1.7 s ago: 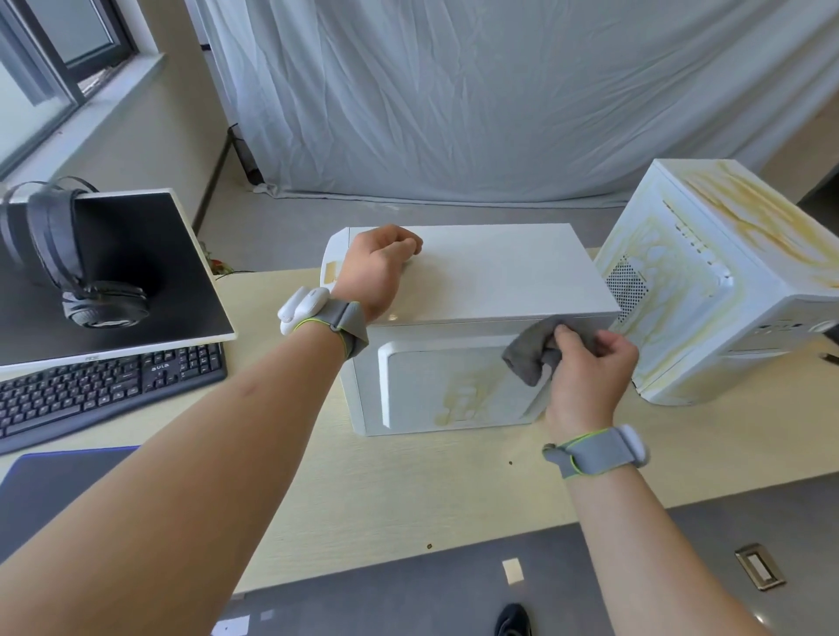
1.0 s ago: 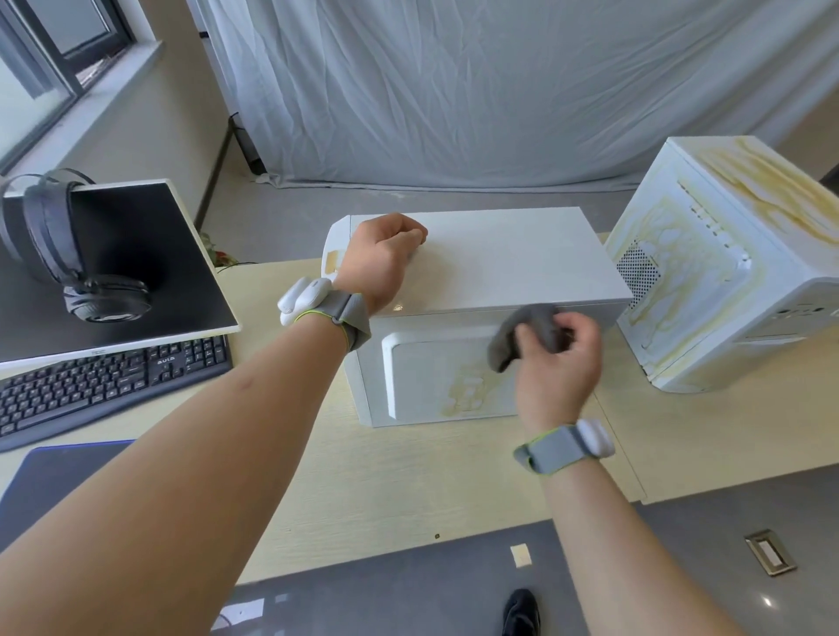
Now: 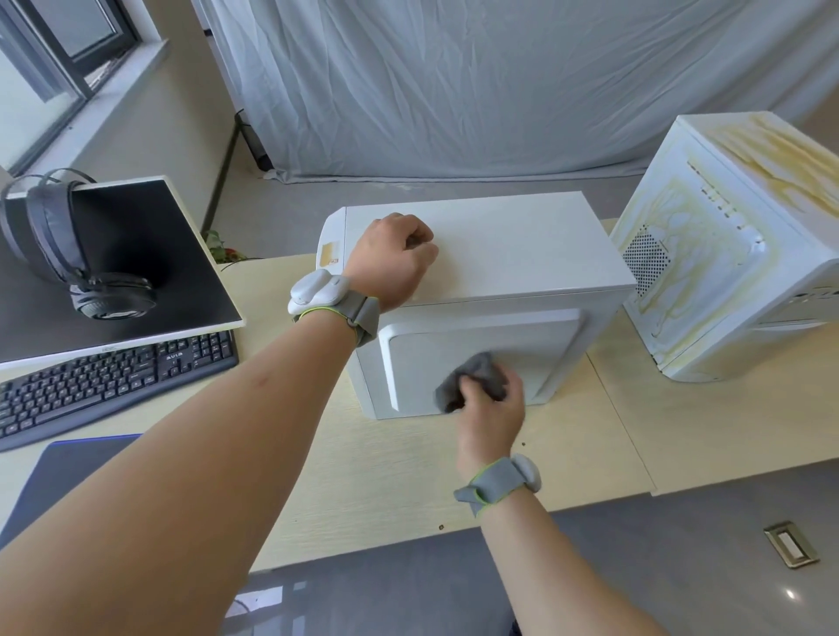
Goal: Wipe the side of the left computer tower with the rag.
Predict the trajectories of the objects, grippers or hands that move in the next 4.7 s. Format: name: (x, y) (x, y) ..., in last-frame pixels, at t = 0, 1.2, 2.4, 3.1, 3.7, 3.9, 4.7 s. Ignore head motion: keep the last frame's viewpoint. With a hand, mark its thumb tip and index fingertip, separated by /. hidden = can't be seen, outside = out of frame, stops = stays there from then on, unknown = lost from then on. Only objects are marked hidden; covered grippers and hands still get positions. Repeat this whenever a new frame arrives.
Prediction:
dark gray rag: (469, 380) (415, 323) (419, 388) (444, 383) (435, 404) (513, 417) (541, 364)
left hand: (429, 247)/(431, 247) (420, 223)/(423, 242) (428, 253)/(426, 243) stops
right hand: (466, 383)/(481, 370) (426, 342)/(412, 307) (413, 389)/(421, 386) (438, 388)/(441, 382) (437, 405)/(441, 393) (512, 414)/(518, 412) (535, 354)/(553, 359)

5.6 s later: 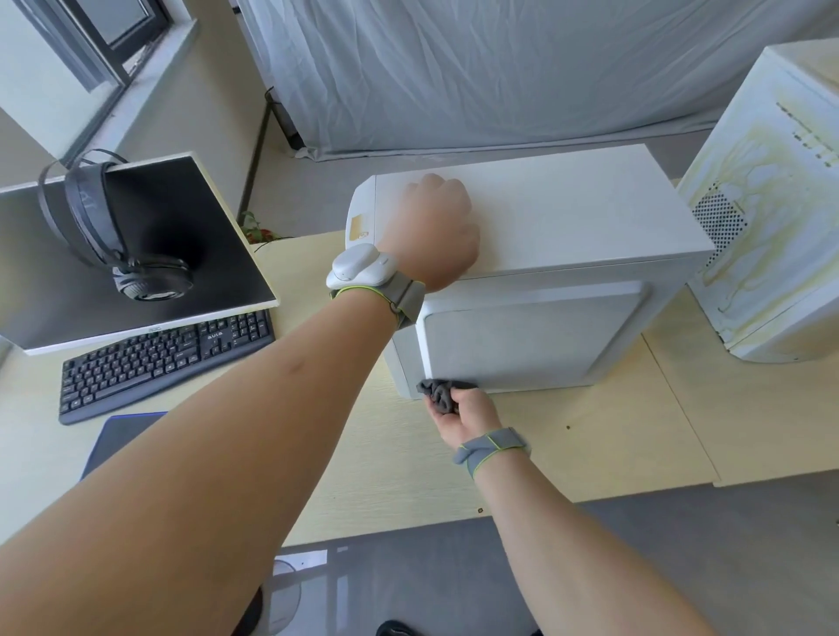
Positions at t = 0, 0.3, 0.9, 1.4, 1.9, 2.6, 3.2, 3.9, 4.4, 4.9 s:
dark gray rag: (442, 393) (511, 323) (546, 354) (630, 341) (583, 391) (552, 300) (600, 360) (434, 403) (611, 380) (449, 397)
right hand: (440, 396)/(439, 381) (518, 319)/(514, 306) (548, 334)/(540, 335) (604, 358)/(617, 345) (577, 397)/(574, 391) (555, 321)/(558, 289) (595, 365)/(604, 356) (430, 412)/(439, 400) (597, 380)/(609, 379) (422, 394)/(450, 387)

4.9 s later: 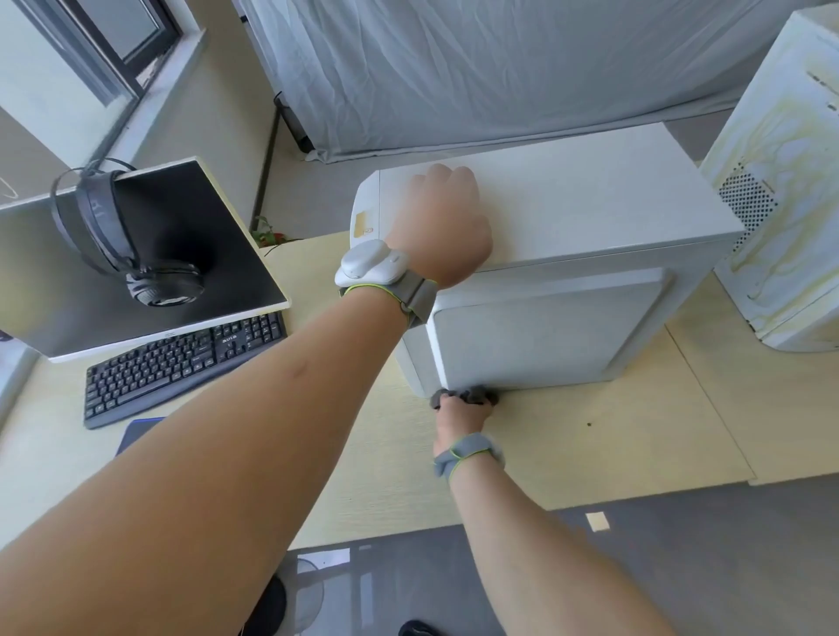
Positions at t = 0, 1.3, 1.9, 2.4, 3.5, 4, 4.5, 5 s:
dark gray rag: (465, 396) (590, 213) (415, 258) (400, 184) (624, 159) (704, 208) (698, 119) (705, 194)
left hand: (471, 215)/(470, 203) (461, 200)/(481, 204) (337, 140)/(389, 150) (322, 276)/(343, 253) (566, 179)/(541, 176) (574, 178)/(546, 165) (575, 179)/(544, 169) (571, 182)/(540, 171)
right hand: (438, 393)/(466, 385) (604, 220)/(612, 206) (437, 253)/(411, 244) (383, 194)/(397, 182) (642, 150)/(637, 136) (719, 219)/(702, 194) (702, 133)/(685, 104) (721, 204)/(693, 200)

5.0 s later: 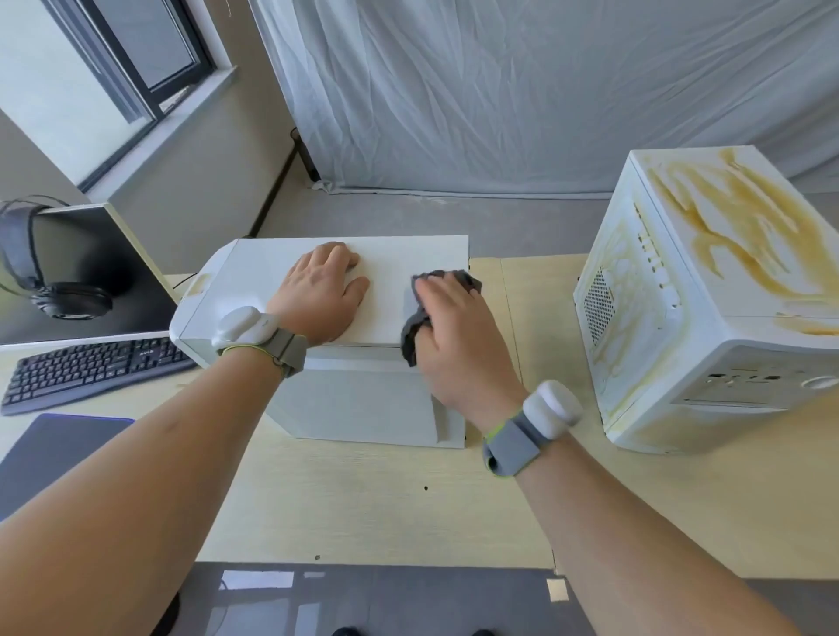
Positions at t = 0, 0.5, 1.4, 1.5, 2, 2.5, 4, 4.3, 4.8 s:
dark gray rag: (427, 309) (373, 312) (312, 308) (315, 304) (342, 270) (300, 359) (320, 306) (326, 270) (308, 267)
clean white computer tower: (341, 344) (341, 344) (328, 341) (328, 338) (303, 332) (303, 334) (308, 334) (292, 321) (297, 311)
left hand: (362, 277)/(352, 261) (295, 252)/(309, 258) (255, 255)/(257, 242) (252, 258)/(250, 249) (240, 276)/(203, 294) (282, 303)/(305, 284) (239, 274)/(227, 286) (232, 282)/(198, 298) (236, 277)/(254, 272)
right hand: (435, 320)/(422, 313) (394, 347)/(356, 320) (307, 345)/(304, 304) (316, 339)/(309, 298) (358, 296)/(341, 269) (285, 396)/(319, 342) (290, 327)/(335, 292) (328, 299)/(333, 256) (316, 283)/(313, 253)

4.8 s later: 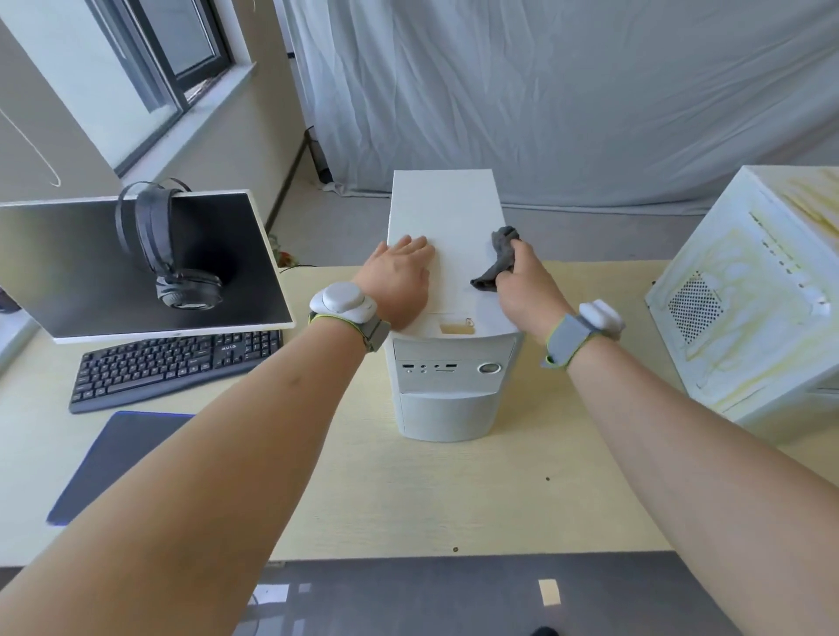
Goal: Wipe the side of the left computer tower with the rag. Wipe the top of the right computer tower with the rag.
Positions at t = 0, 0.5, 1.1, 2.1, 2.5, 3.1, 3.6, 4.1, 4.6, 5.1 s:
dark gray rag: (498, 260) (470, 340) (435, 364) (560, 432) (640, 421) outside outside (825, 258) outside outside
left hand: (416, 268)/(424, 264) (412, 268)/(416, 283) (409, 272)/(419, 282) (411, 290)/(425, 292) (570, 304)/(587, 273) (814, 338)/outside outside (821, 218)/(816, 228) (813, 273)/(831, 283) outside
right hand: (513, 275)/(500, 247) (469, 380)/(460, 335) (438, 399)/(414, 376) (582, 441)/(547, 420) (672, 404)/(640, 383) outside outside outside outside outside

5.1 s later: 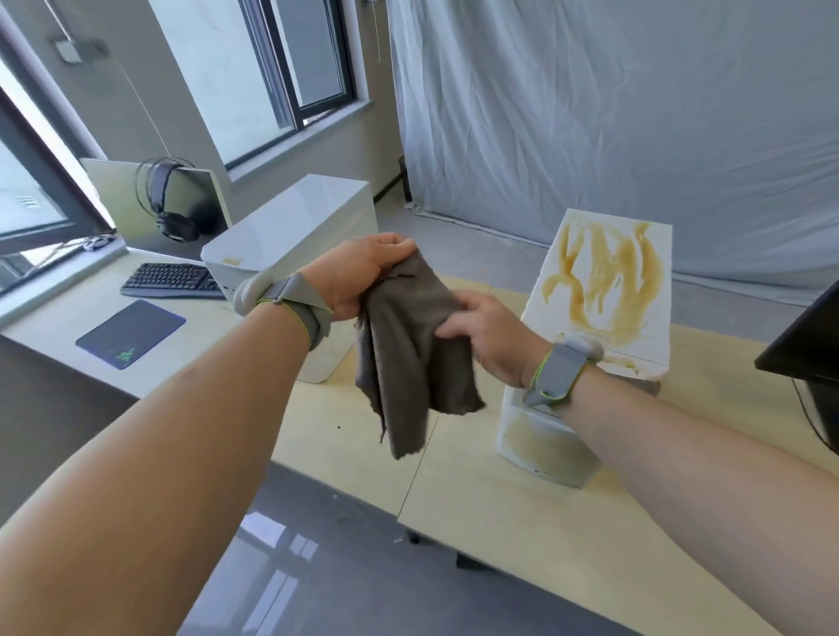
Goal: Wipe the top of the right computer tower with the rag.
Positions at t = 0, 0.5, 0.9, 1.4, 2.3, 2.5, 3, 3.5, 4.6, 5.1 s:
dark gray rag: (412, 348) (429, 340) (390, 347) (388, 355) (441, 353) (428, 319) (379, 266) (401, 293) (644, 271) (581, 340)
left hand: (414, 247)/(415, 265) (411, 318)/(434, 312) (367, 281)/(367, 270) (354, 328)/(347, 335) (354, 136)/(348, 130) (340, 132)/(335, 129) (316, 165)/(313, 159) (345, 173)/(327, 167) (520, 279)/(519, 284) (524, 313)/(554, 323)
right hand: (434, 334)/(420, 318) (458, 263)/(429, 299) (426, 331)/(414, 356) (444, 359)/(458, 357) (428, 329)/(453, 327) (412, 291)/(434, 287) (362, 234)/(379, 224) (384, 262)/(399, 250) (662, 278)/(663, 262) (606, 360)/(584, 358)

